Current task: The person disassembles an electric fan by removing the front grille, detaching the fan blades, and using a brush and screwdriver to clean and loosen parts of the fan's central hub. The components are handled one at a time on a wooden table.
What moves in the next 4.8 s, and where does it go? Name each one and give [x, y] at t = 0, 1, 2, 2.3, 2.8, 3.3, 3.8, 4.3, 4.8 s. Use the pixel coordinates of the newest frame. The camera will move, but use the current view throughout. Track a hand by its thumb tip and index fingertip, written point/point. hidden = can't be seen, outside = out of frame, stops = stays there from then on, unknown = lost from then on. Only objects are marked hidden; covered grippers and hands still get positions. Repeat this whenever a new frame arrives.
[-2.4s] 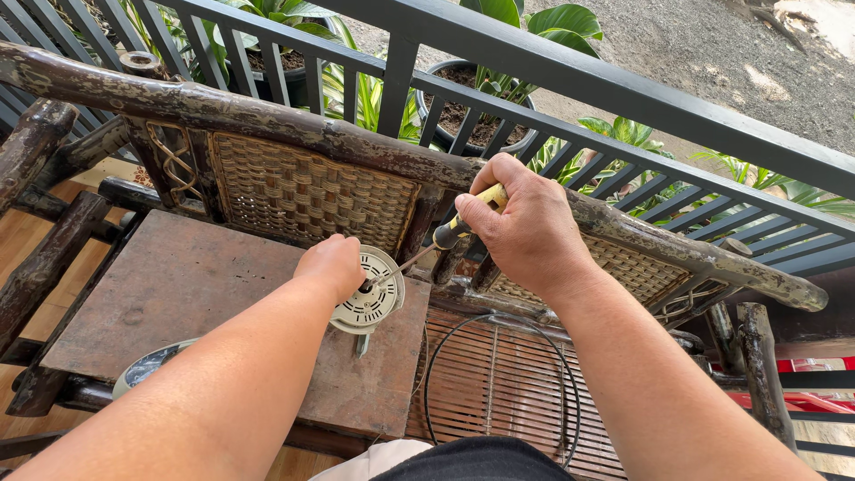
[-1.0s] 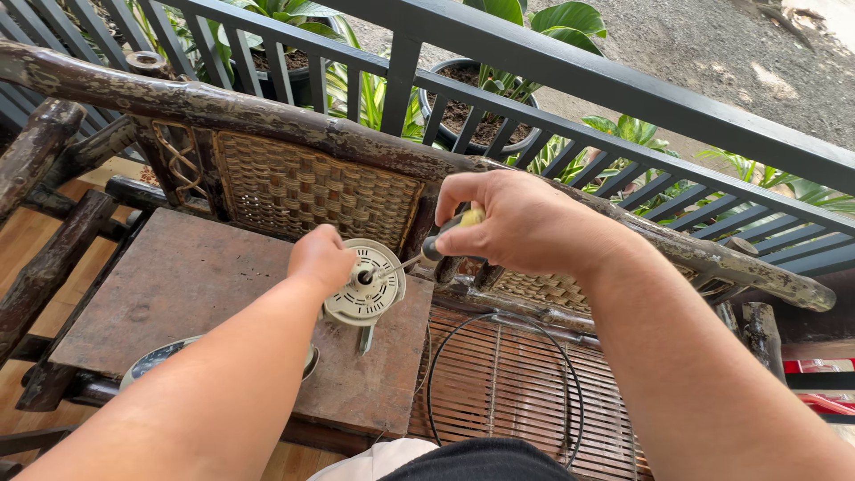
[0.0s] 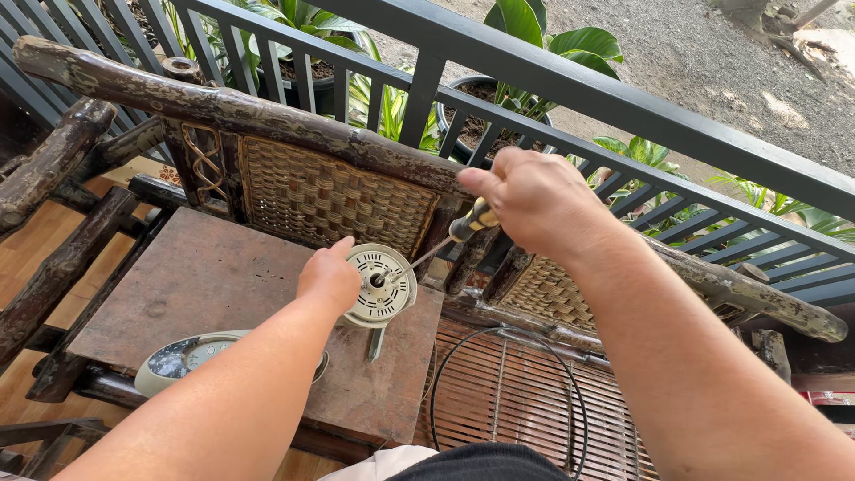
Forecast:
yellow and black screwdriver: [461, 230] [456, 224] [475, 233] [467, 230] [473, 224] [467, 225] [474, 234] [470, 223] [485, 241]
left hand: [344, 269]/[349, 241] [355, 282]/[363, 279] [374, 270]/[372, 274] [379, 283]/[377, 276] [382, 285]/[381, 275] [382, 286]/[379, 275] [381, 288]/[377, 281] stops
right hand: [469, 189]/[494, 197] [460, 204]/[476, 191] [479, 194]/[497, 203] [478, 191]/[501, 204] [484, 188]/[501, 188] [470, 207]/[477, 186] [493, 189]/[502, 196] [478, 209]/[490, 189] [505, 196]/[515, 206]

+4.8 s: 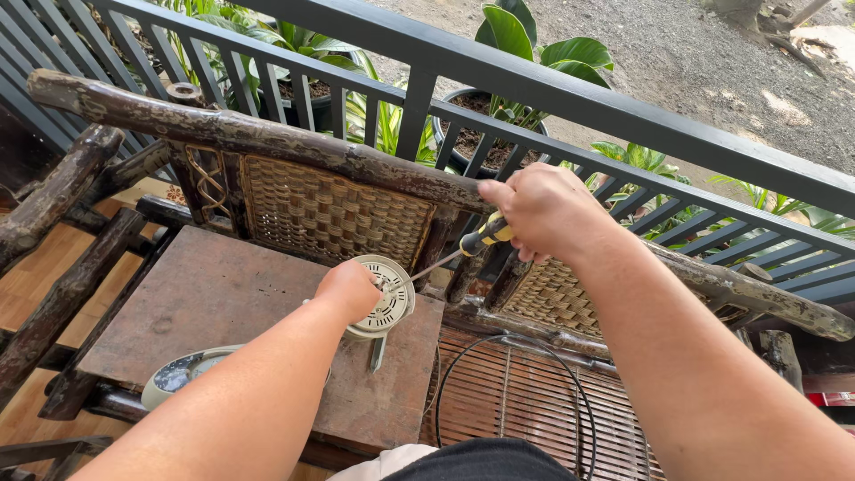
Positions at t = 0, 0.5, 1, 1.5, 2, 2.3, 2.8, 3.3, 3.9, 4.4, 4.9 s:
yellow and black screwdriver: [472, 244] [462, 234] [455, 228] [460, 231] [458, 223] [458, 229] [486, 227] [472, 195] [447, 235] [433, 244] [434, 249]
left hand: [375, 295]/[373, 293] [374, 295]/[374, 293] [372, 294]/[372, 297] [373, 295]/[372, 299] [377, 297]/[374, 297] [380, 300]/[379, 302] [366, 255]/[368, 255] [359, 235]/[367, 242] [337, 282]/[331, 285] [355, 303]/[354, 289] [350, 305]/[352, 293]
right hand: [488, 200]/[500, 209] [476, 198]/[492, 204] [459, 196]/[484, 186] [471, 192]/[476, 183] [461, 197]/[481, 188] [472, 212]/[480, 193] [509, 198]/[516, 197] [509, 160]/[513, 163] [461, 204]/[473, 199] [441, 223]/[457, 210] [444, 228]/[464, 213]

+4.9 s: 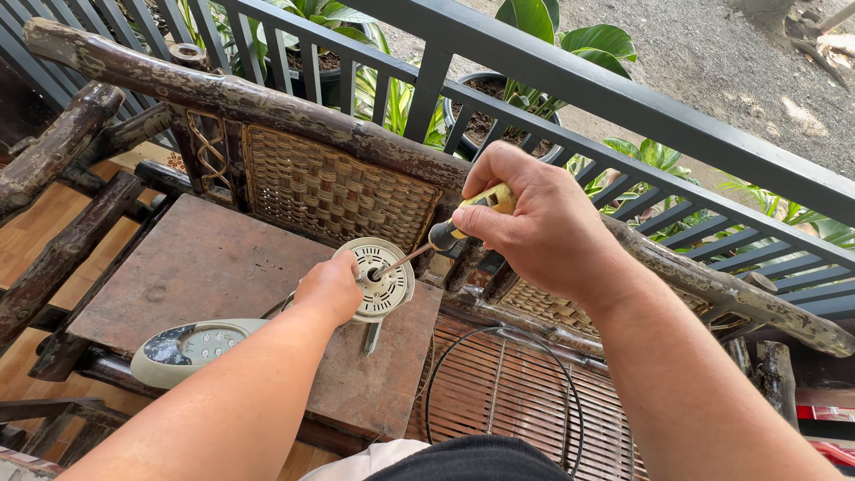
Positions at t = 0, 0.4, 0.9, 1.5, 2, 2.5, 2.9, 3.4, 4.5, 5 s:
yellow and black screwdriver: [444, 237] [443, 246] [441, 247] [440, 248] [447, 242] [450, 240] [450, 240] [449, 242] [438, 244] [422, 250]
right hand: [457, 215]/[478, 202] [452, 223]/[471, 214] [452, 226]/[473, 215] [449, 226]/[470, 218] [460, 204]/[481, 209] [466, 200]/[486, 206] [469, 199]/[488, 205] [467, 200]/[487, 206] [434, 193]/[468, 218] [408, 214]/[445, 205]

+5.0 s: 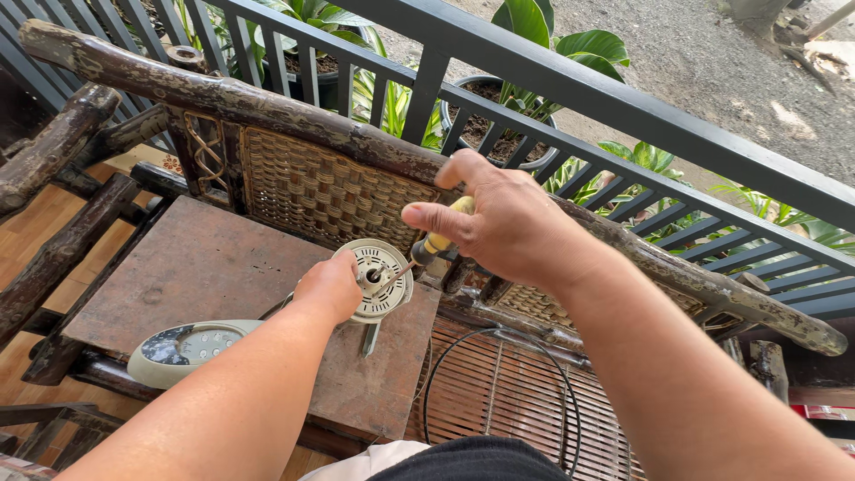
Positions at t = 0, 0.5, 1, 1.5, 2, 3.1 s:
yellow and black screwdriver: [425, 250] [435, 234] [436, 230] [442, 238] [447, 245] [434, 232]
right hand: [412, 214]/[448, 206] [427, 198]/[451, 193] [433, 189]/[465, 196] [443, 179]/[480, 193] [447, 207]/[476, 213] [432, 219]/[432, 215]

